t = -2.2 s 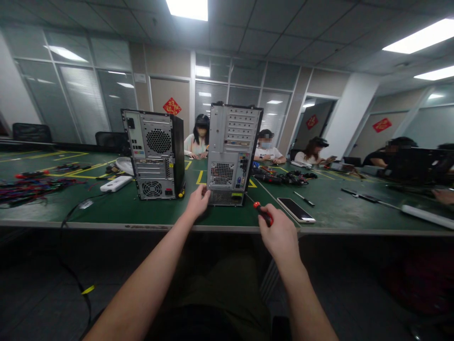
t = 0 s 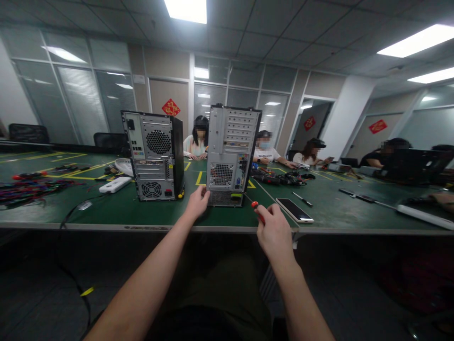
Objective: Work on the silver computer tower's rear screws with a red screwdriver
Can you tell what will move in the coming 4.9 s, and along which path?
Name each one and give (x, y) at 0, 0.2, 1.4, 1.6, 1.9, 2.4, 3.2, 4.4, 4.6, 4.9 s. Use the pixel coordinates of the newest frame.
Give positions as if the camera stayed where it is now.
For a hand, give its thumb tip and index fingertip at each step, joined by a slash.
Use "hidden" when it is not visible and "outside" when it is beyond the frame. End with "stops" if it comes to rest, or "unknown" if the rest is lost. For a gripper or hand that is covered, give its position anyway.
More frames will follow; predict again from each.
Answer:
right hand: (261, 215)/(255, 212) (258, 215)/(256, 212) (257, 214)/(261, 215) (256, 211)/(261, 215) (263, 206)/(264, 215) (260, 218)/(258, 211) (260, 209)/(261, 214) (258, 216)/(257, 213) (259, 218)/(255, 211) (258, 212)/(258, 213)

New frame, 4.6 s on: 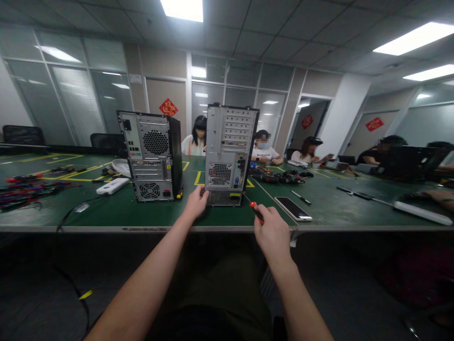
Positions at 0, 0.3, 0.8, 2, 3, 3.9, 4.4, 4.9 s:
right hand: (257, 217)/(254, 210) (256, 212)/(257, 212) (256, 215)/(256, 212) (258, 216)/(255, 211) (259, 215)/(255, 212) (263, 206)/(266, 213) (260, 214)/(262, 213) (260, 220)/(259, 213)

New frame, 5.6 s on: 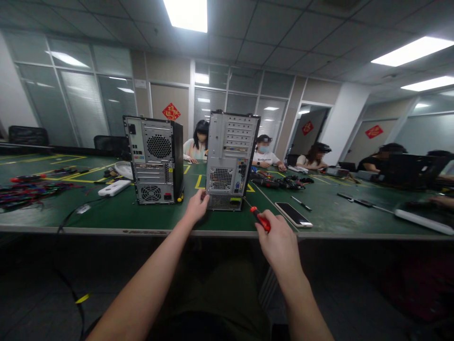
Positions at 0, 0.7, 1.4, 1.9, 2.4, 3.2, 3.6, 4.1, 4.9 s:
right hand: (259, 224)/(259, 221) (260, 218)/(261, 220) (261, 221)/(261, 217) (260, 225)/(259, 220) (261, 218)/(261, 220) (263, 226)/(262, 216) (266, 218)/(266, 219) (262, 223)/(261, 220) (261, 219)/(262, 220)

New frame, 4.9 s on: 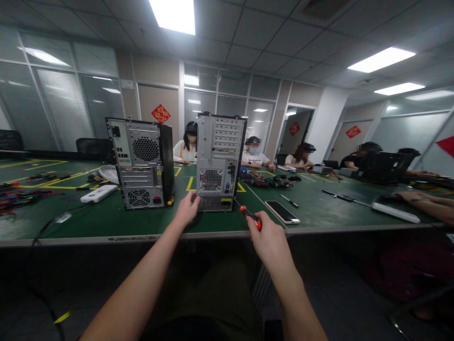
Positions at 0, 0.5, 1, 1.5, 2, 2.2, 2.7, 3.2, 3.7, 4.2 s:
right hand: (250, 218)/(251, 219) (251, 230)/(249, 222) (252, 225)/(252, 222) (249, 230)/(247, 221) (249, 225)/(243, 216) (249, 225)/(248, 222) (251, 229)/(248, 221) (252, 226)/(251, 222) (248, 230)/(249, 226) (249, 222)/(250, 223)

